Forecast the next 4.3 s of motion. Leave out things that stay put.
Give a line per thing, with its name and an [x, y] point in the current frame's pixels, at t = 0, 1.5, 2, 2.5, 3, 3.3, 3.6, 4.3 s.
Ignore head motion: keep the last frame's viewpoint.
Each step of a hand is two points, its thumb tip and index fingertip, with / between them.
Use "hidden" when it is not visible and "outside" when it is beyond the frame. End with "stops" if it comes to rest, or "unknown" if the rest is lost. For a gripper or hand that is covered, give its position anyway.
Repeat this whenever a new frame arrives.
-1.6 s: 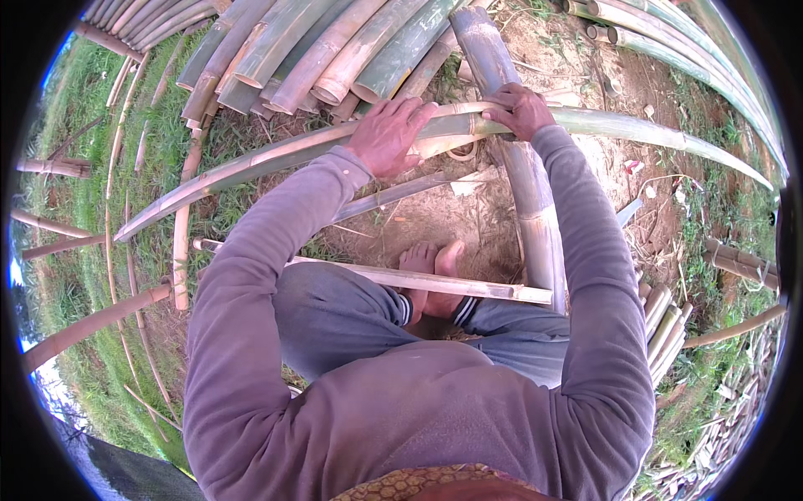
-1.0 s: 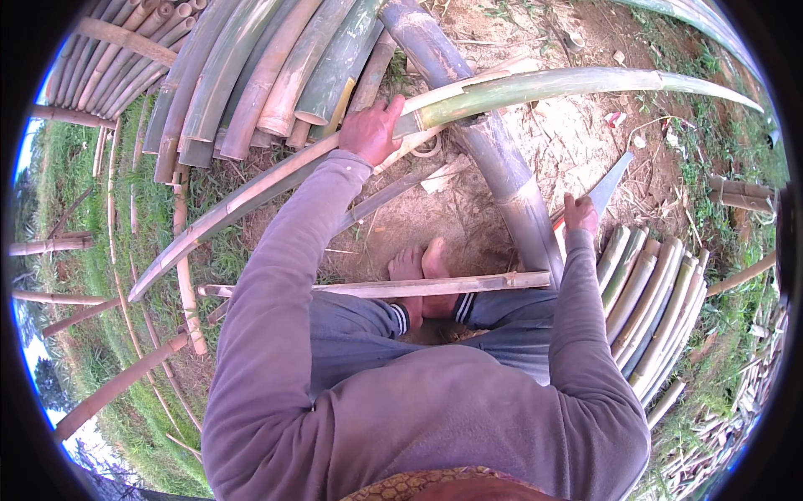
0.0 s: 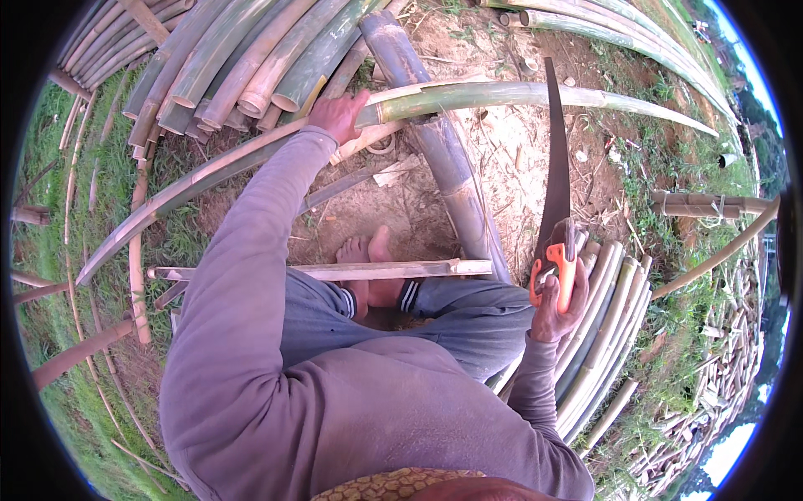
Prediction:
hand saw with orange handle: [556, 213] [469, 210] [513, 231] [568, 193] [510, 162] [500, 155] [503, 160] [499, 167]
green bamboo pole: [370, 115] [363, 112] [367, 114] [363, 112] [394, 121] [394, 122] [391, 121] [384, 126]
long thin bamboo measuring strip: [263, 140] [255, 141] [260, 142] [322, 171] stops
left hand: [356, 132]/[363, 96] [356, 130]/[360, 98] [362, 130]/[366, 101] [355, 132]/[356, 97] [392, 138]/[394, 112] [391, 138]/[394, 112] [393, 138]/[393, 111] [457, 105]/[431, 110]
right hand: [551, 276]/[580, 258] [489, 284]/[506, 266] [535, 309]/[546, 291] [551, 285]/[579, 257] [522, 226]/[537, 210] [517, 220]/[531, 200] [517, 220]/[532, 202] [511, 229]/[524, 210]

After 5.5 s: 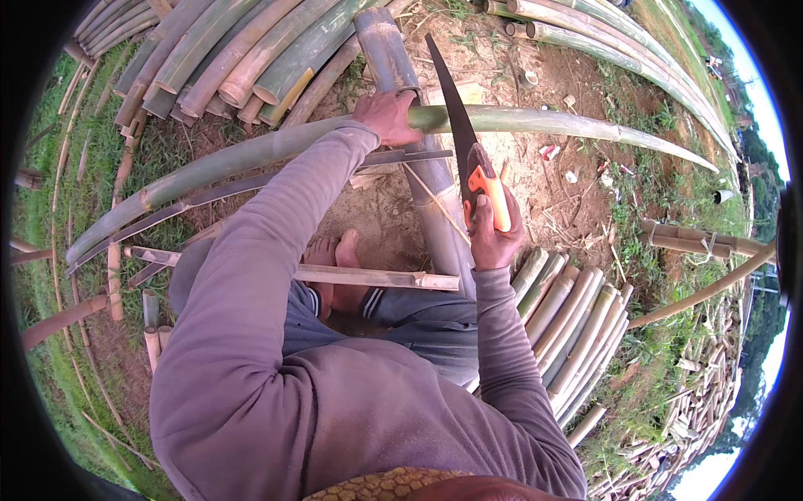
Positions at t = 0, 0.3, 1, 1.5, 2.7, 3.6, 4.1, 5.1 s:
hand saw with orange handle: [464, 140] [461, 137] [475, 207] [467, 185] [476, 229] [452, 125] [447, 105] [443, 100]
left hand: [418, 129]/[406, 102] [389, 146]/[390, 106] [390, 143]/[394, 118] [395, 145]/[395, 116] stops
right hand: [479, 197]/[491, 182] [480, 186]/[491, 171] [495, 275]/[510, 253] [491, 261]/[504, 239] [490, 311]/[504, 285] [475, 179]/[485, 165] [467, 150]/[475, 138] [466, 139]/[474, 127]

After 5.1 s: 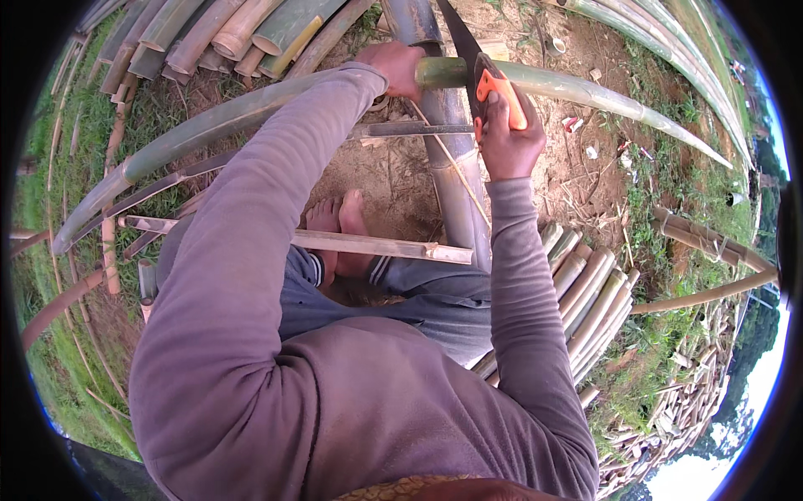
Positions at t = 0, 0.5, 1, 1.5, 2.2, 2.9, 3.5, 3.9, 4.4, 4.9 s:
hand saw with orange handle: [472, 56] [478, 84] [489, 147] [483, 129] [483, 126] [509, 193] [502, 176] [503, 199] [497, 184] [471, 77]
right hand: [496, 101]/[505, 90] [500, 136]/[507, 123] [511, 228]/[524, 208] [493, 201]/[515, 181] [497, 194]/[515, 178] [526, 261]/[545, 233] [514, 241]/[532, 220] [513, 277]/[529, 252] [509, 257]/[527, 232] [487, 127]/[500, 114]

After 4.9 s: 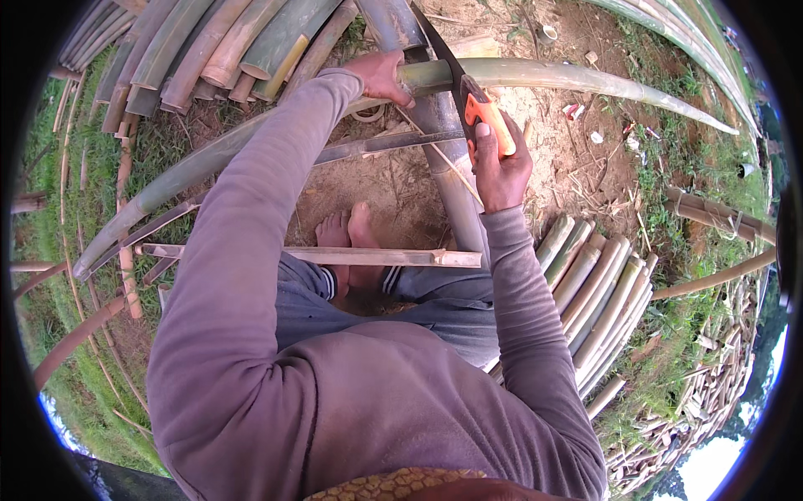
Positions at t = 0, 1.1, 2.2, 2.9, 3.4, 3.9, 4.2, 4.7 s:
hand saw with orange handle: [458, 78] [497, 173] [469, 116] [457, 115] [461, 131] [475, 119] [539, 219] [511, 296]
green bamboo pole: [351, 91] [359, 113] [350, 104] [348, 105] [350, 99] [268, 131] [247, 147] [202, 198]
left hand: [404, 103]/[397, 74] [418, 129]/[406, 86] [413, 117]/[406, 84] [410, 111]/[407, 87] [408, 107]/[407, 79] [413, 116]/[410, 83] [418, 123]/[414, 94] [348, 137]/[291, 87]
right hand: [479, 127]/[492, 112] [509, 214]/[522, 193] [496, 152]/[511, 136] [500, 166]/[512, 148] [497, 177]/[510, 159] [508, 182]/[518, 164] [531, 212]/[560, 203] [469, 181]/[465, 138]

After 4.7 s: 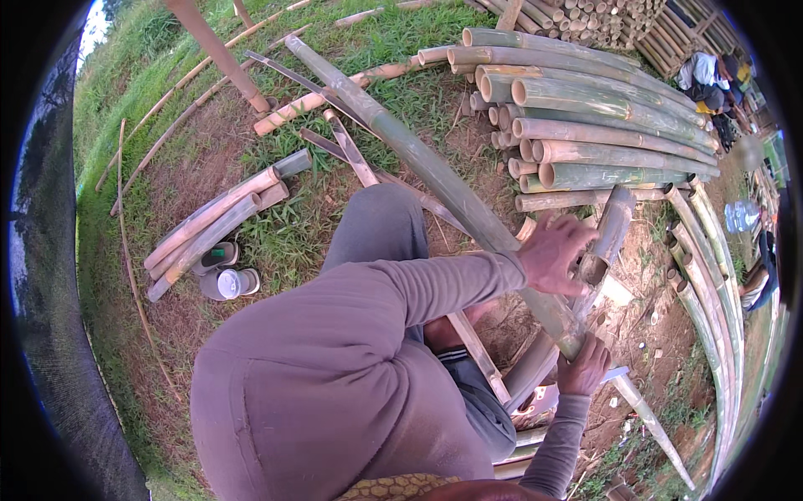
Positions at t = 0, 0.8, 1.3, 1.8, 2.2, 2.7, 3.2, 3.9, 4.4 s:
green bamboo pole: [433, 173] [499, 151] [600, 197] [635, 230] [623, 245] [578, 92] [538, 64] [619, 110] [619, 110]
long pale green bamboo pole: [652, 423] [652, 423] [652, 423] [652, 423] [652, 423] [652, 423] [652, 423] [652, 423] [680, 384]
left hand: [567, 275]/[578, 225] [523, 164]/[514, 159] [627, 239]/[614, 233] [644, 266]/[630, 252] [549, 320]/[568, 274] [483, 101]/[473, 68] [473, 67]/[463, 49] [545, 289]/[565, 274] [549, 263]/[562, 248]
right hand: [565, 352]/[590, 331] [520, 452]/[548, 447] [495, 493]/[521, 495] [459, 481]/[474, 482] [542, 348]/[513, 330] [493, 194]/[491, 188] [494, 360]/[497, 361] [570, 337]/[560, 349] [604, 318]/[595, 322]

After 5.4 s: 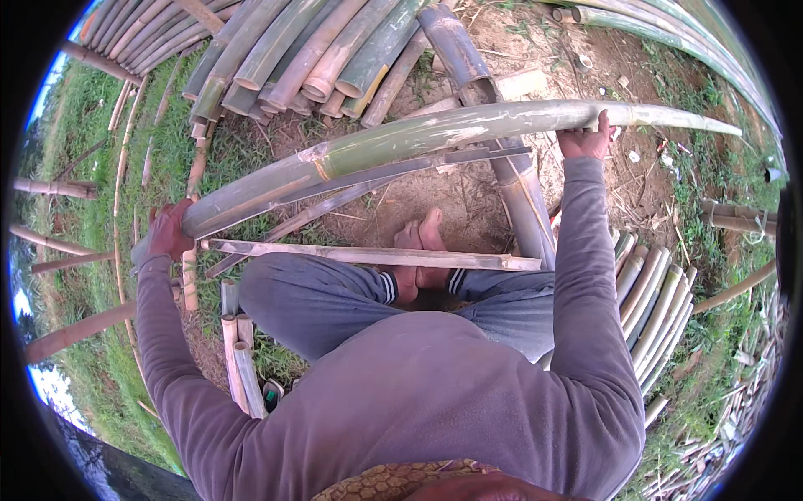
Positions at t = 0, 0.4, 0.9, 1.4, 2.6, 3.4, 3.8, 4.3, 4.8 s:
hand saw with orange handle: [556, 222] [556, 222] [556, 222] [556, 222] [556, 222] [556, 222] [575, 182] [580, 195] [621, 232]
long pale green bamboo pole: [433, 132] [262, 176] [282, 158] [239, 183] [165, 238] [384, 104] [423, 105] [415, 118] [466, 120]
long thin bamboo measuring strip: [351, 179] [351, 179] [351, 179] [319, 196] [304, 155] [312, 162] [311, 162] [321, 154] [340, 143]
left hand: [192, 237]/[190, 201] [205, 185]/[208, 194] [206, 190]/[204, 196] [275, 216]/[276, 205] [233, 188]/[234, 182] [379, 159]/[381, 126] [390, 156]/[390, 131] [432, 150]/[434, 120] [429, 148]/[434, 119]
right hand: [598, 111]/[576, 108] [335, 148]/[334, 155] [463, 146]/[454, 110] [424, 156]/[414, 124] [426, 161]/[420, 141] [419, 138]/[421, 122] [559, 194]/[570, 198] [552, 225]/[559, 233] [613, 273]/[601, 283]

